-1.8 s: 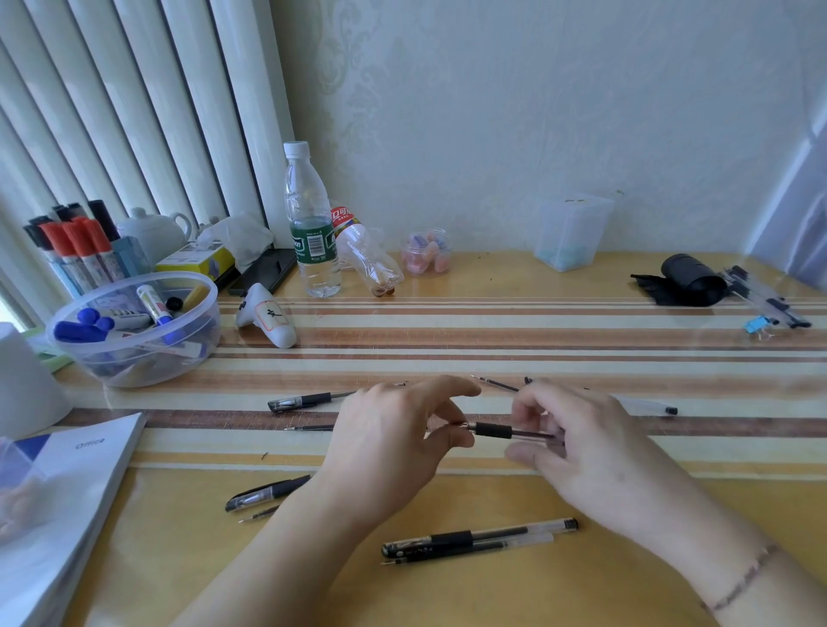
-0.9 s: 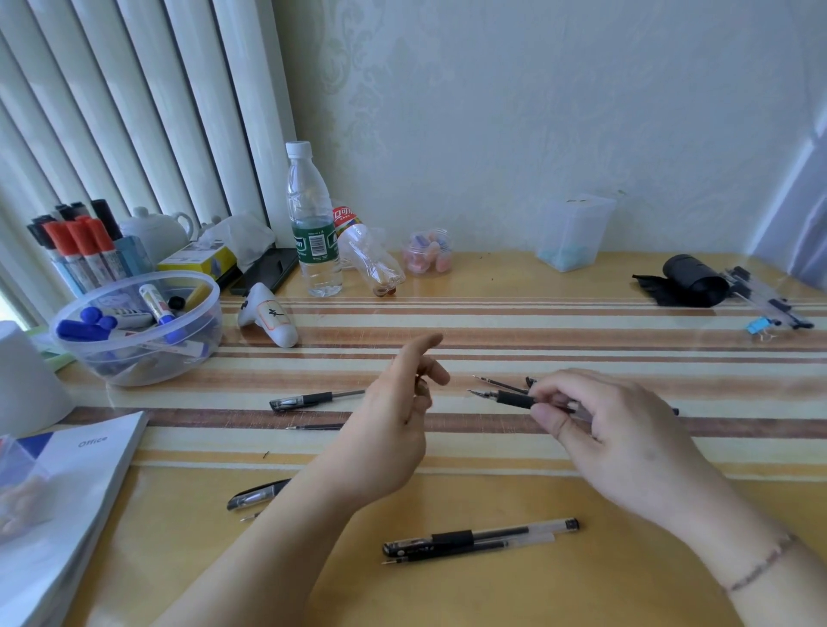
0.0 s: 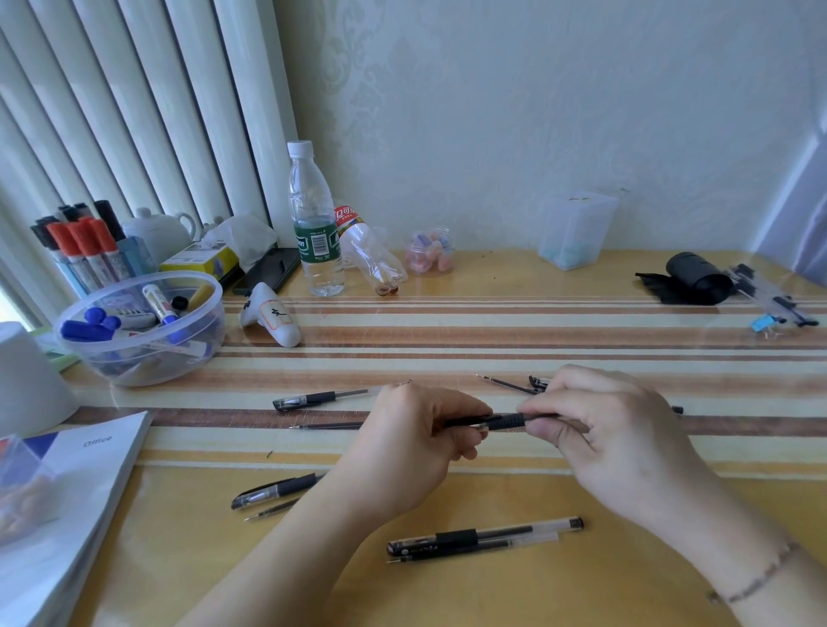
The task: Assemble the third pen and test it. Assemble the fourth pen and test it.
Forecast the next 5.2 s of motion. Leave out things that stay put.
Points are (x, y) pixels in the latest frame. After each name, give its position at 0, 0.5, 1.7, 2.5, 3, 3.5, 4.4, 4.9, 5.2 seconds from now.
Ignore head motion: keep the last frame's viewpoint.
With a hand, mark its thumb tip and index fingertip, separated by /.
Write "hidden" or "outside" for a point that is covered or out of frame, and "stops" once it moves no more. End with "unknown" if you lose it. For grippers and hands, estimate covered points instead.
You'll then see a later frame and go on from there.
black-grip gel pen: (523, 419) (528, 447) (539, 447) stops
black-grip gel pen: (539, 384) (539, 384) (539, 384) (577, 377) (508, 424) (516, 417) (518, 406) (586, 373) (593, 390)
thin black ink refill: (516, 387) (539, 393) (550, 460) stops
thin part-empty ink refill: hidden hidden hidden hidden hidden hidden hidden (468, 372) (494, 396)
left hand: (469, 426)/(491, 420) (484, 444)/(498, 428) (488, 447)/(493, 433) (464, 393)/(462, 354) (500, 433)/(496, 438) (498, 419)/(483, 431) (473, 385)/(446, 425) (422, 359)/(419, 395) (454, 373)/(444, 411)
right hand: (527, 426)/(518, 412) (579, 403)/(578, 403) (582, 446)/(597, 450) (588, 387)/(590, 389) (513, 425)/(509, 445) (528, 402)/(538, 455) (514, 432)/(532, 411) (591, 391)/(593, 389) (545, 400)/(542, 412)

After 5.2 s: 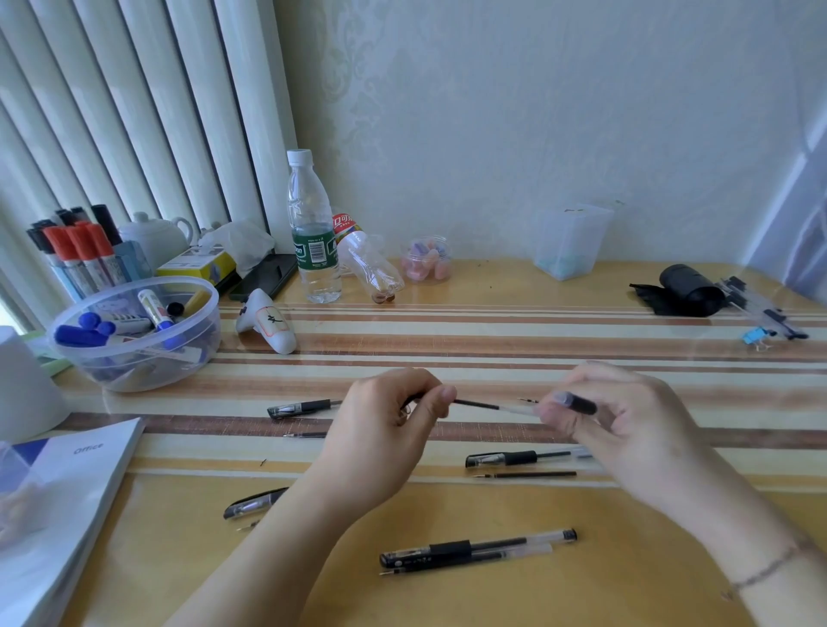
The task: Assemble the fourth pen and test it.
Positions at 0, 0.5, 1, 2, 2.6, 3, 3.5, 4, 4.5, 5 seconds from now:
black-grip gel pen: (585, 406) (600, 397) (608, 381) (587, 384) (573, 384) (579, 377) (524, 425) (513, 434) (519, 447) (516, 440)
thin black ink refill: (531, 401) (531, 401) (567, 387) (469, 402) (468, 381) (471, 381) hidden hidden hidden hidden
thin part-empty ink refill: (488, 406) (543, 417) stops
left hand: (450, 383)/(439, 420) (445, 385)/(433, 411) (449, 393)/(446, 408) (451, 395)/(453, 410) (441, 382)/(445, 397) (440, 383)/(443, 399) (489, 437)/(483, 411) (490, 444)/(487, 399) (489, 450)/(482, 432) (454, 422)/(449, 448)
right hand: (539, 411)/(536, 422) (579, 404)/(589, 415) (595, 390)/(593, 387) (544, 400)/(540, 386) (577, 386)/(564, 394) (588, 367)/(569, 380) (523, 446)/(506, 422) (519, 436)/(528, 447) (509, 458)/(523, 457) (523, 416)/(550, 474)

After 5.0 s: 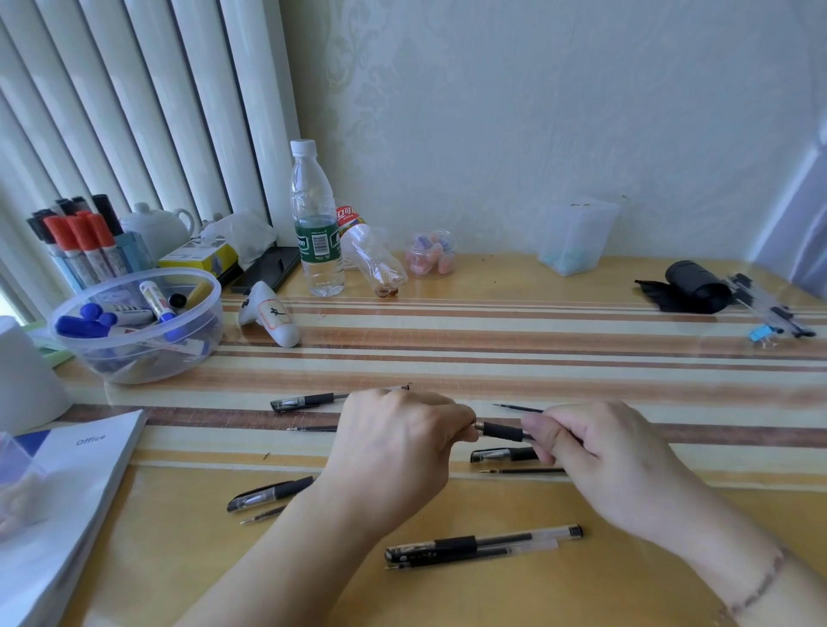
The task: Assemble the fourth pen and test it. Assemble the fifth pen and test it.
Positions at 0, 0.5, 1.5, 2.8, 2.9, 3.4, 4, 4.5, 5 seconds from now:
black-grip gel pen: (523, 436) (540, 393) (524, 423) (569, 409) (573, 409) (623, 414) stops
black-grip gel pen: (337, 397) (337, 397) (337, 397) (337, 397) (337, 397) (324, 401) (435, 402) (478, 401) (488, 397)
thin black ink refill: (323, 428) (323, 428) (323, 428) (323, 428) (323, 428) (312, 432) (436, 341) (468, 346) (470, 347)
left hand: (460, 417)/(455, 443) (436, 407)/(460, 347) (472, 430)/(494, 335) (301, 340)/(323, 346) (279, 381)/(321, 337) (314, 400)/(325, 391) (414, 394)/(412, 408) (447, 381)/(430, 393) (437, 364)/(427, 389)
right hand: (531, 412)/(557, 471) (554, 403)/(545, 396) (529, 426)/(524, 422) (574, 394)/(571, 395) (573, 389)/(570, 389) (353, 418)/(356, 413) (498, 363)/(491, 364) (499, 379)/(491, 382) (504, 378)/(495, 376)

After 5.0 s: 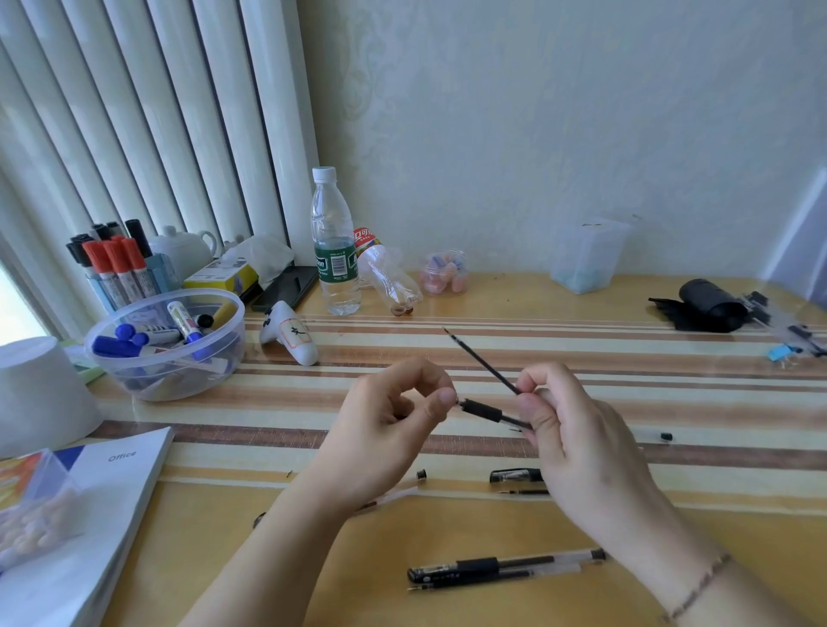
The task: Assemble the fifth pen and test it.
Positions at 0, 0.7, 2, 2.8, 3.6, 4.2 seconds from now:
black-grip gel pen: (510, 419) (512, 425) (490, 437) (511, 407) (505, 430) (514, 414)
thin black ink refill: (495, 372) (493, 383) (480, 390) (413, 363) (451, 385) hidden
left hand: (459, 386)/(449, 410) (454, 401)/(437, 424) (443, 389)/(446, 376) (371, 342)/(383, 355) (470, 409)/(470, 399) (468, 394)/(452, 353)
right hand: (524, 401)/(515, 398) (523, 406)/(521, 405) (513, 415)/(508, 424) (509, 413)/(486, 406) (477, 444)/(485, 417) (506, 420)/(490, 400)

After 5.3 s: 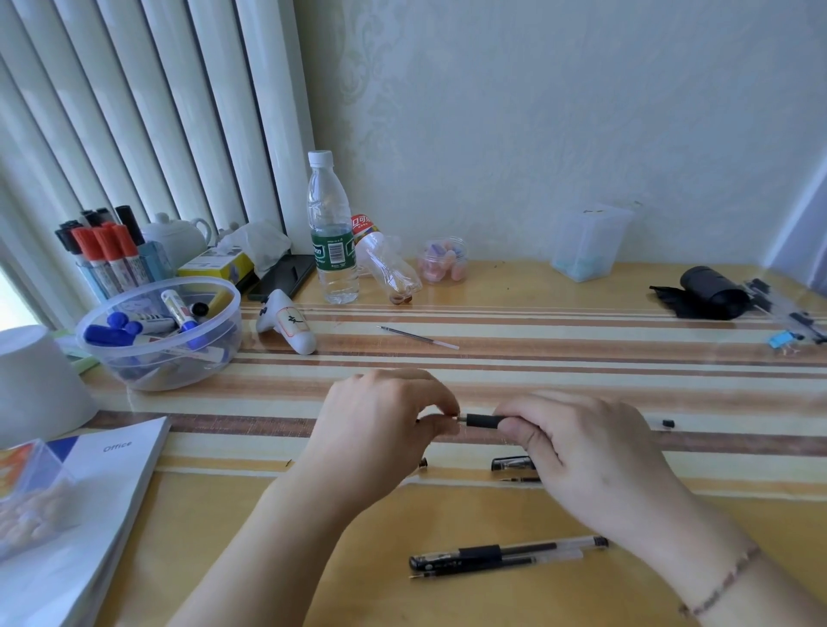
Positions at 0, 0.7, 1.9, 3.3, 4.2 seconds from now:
black-grip gel pen: (498, 423) (496, 424) (520, 398) (356, 403) (372, 405)
thin part-empty ink refill: (420, 337) (420, 337) (420, 337) (419, 338) (384, 407)
left hand: (463, 416)/(454, 411) (461, 415)/(460, 420) (422, 401)/(459, 389) (335, 400)/(349, 387) (346, 418)/(345, 395)
right hand: (502, 419)/(492, 423) (508, 414)/(496, 424) (516, 408)/(512, 396) (437, 345)/(443, 345) (390, 393)/(395, 378)

